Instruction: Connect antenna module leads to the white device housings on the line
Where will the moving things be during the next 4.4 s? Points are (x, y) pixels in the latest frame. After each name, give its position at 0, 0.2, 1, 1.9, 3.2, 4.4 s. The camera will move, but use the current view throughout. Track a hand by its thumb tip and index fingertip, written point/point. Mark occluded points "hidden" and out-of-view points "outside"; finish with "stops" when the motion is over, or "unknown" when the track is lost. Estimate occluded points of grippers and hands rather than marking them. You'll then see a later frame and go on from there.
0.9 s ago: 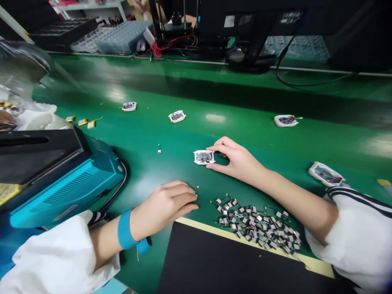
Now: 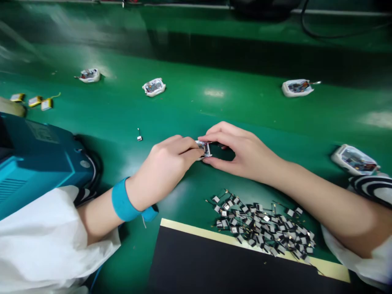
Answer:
white device housing: (202, 149) (204, 151) (209, 151) (210, 151) (195, 161) (201, 167)
small antenna module with lead: hidden hidden hidden hidden (200, 149) (200, 159)
left hand: (200, 156)/(203, 155) (200, 156)/(203, 155) (200, 155)/(204, 156) (201, 156)/(202, 156) (197, 157)/(197, 158) (204, 171)/(208, 131)
right hand: (206, 160)/(198, 144) (206, 159)/(198, 144) (206, 159)/(200, 146) (208, 158)/(202, 145) (212, 153)/(223, 163) (213, 158)/(212, 157)

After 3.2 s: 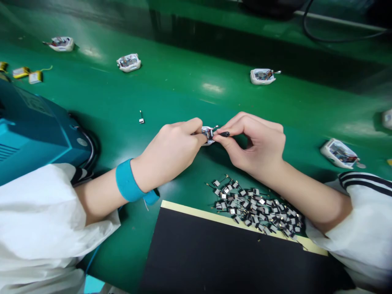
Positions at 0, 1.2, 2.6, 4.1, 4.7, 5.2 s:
white device housing: (206, 136) (207, 144) (206, 145) (205, 144) stops
small antenna module with lead: (205, 134) (204, 143) (203, 144) (202, 143) stops
small black pressing tool: (224, 134) hidden (228, 144) (223, 136) hidden hidden
left hand: (202, 140)/(200, 143) (207, 155)/(216, 114) (210, 156)/(212, 119) (210, 159)/(209, 127) stops
right hand: (218, 136)/(228, 145) (217, 142)/(215, 143) (211, 139)/(209, 142) (207, 137)/(206, 136) (208, 137)/(209, 142) (207, 138)/(211, 143)

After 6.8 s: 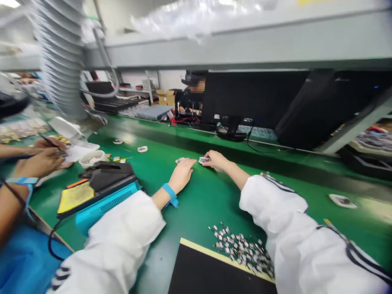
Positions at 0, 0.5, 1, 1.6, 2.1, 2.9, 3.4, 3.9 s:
white device housing: (204, 161) (209, 197) (212, 194) (214, 195) (213, 195) (216, 197) stops
small antenna module with lead: hidden hidden (212, 224) (209, 202) stops
left hand: (196, 174)/(198, 168) (213, 227)/(219, 230) (208, 224)/(213, 226) (209, 207)/(213, 206) (210, 206)/(213, 205) stops
right hand: (203, 164)/(204, 161) (209, 201)/(205, 197) (214, 207)/(209, 195) (215, 201)/(210, 199) (213, 208)/(209, 199) stops

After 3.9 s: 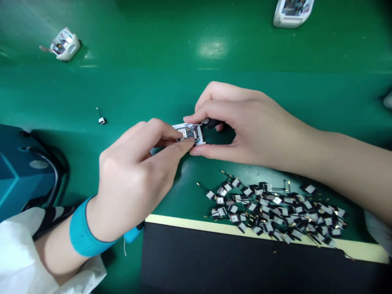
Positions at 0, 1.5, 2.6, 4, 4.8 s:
white device housing: (189, 135) (186, 136) (183, 142) (181, 143) (180, 143)
small black pressing tool: (212, 124) (253, 123) (206, 132) hidden hidden
left hand: (188, 149)/(191, 145) (186, 151)/(188, 148) (180, 149)/(188, 154) (193, 161)/(179, 90) (187, 155)/(174, 105)
right hand: (194, 152)/(187, 128) (237, 122)/(224, 105) (198, 134)/(196, 147) (191, 131)/(195, 133) (185, 130)/(188, 131)

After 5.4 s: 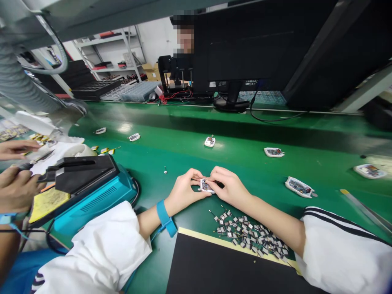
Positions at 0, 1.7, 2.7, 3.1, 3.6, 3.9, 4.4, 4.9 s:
white device housing: (207, 185) (206, 185) (178, 145) stops
white device housing: (209, 142) (209, 142) (210, 176) (208, 178) (210, 182) (210, 184) (206, 185) (204, 188)
small antenna module with lead: hidden hidden hidden hidden (209, 216) (207, 210) (205, 184) (210, 183)
left hand: (212, 194)/(203, 180) (210, 203)/(204, 173) (218, 193)/(221, 193) (218, 220)/(215, 219) (209, 214)/(208, 216) (198, 211)/(204, 212) (204, 187)/(206, 184) (207, 189)/(212, 187)
right hand: (208, 180)/(208, 185) (206, 138)/(193, 136) (213, 186)/(212, 175) (212, 188)/(213, 174) (214, 186)/(211, 176) (217, 176)/(212, 177) (211, 192)/(209, 179) (209, 194)/(210, 182)

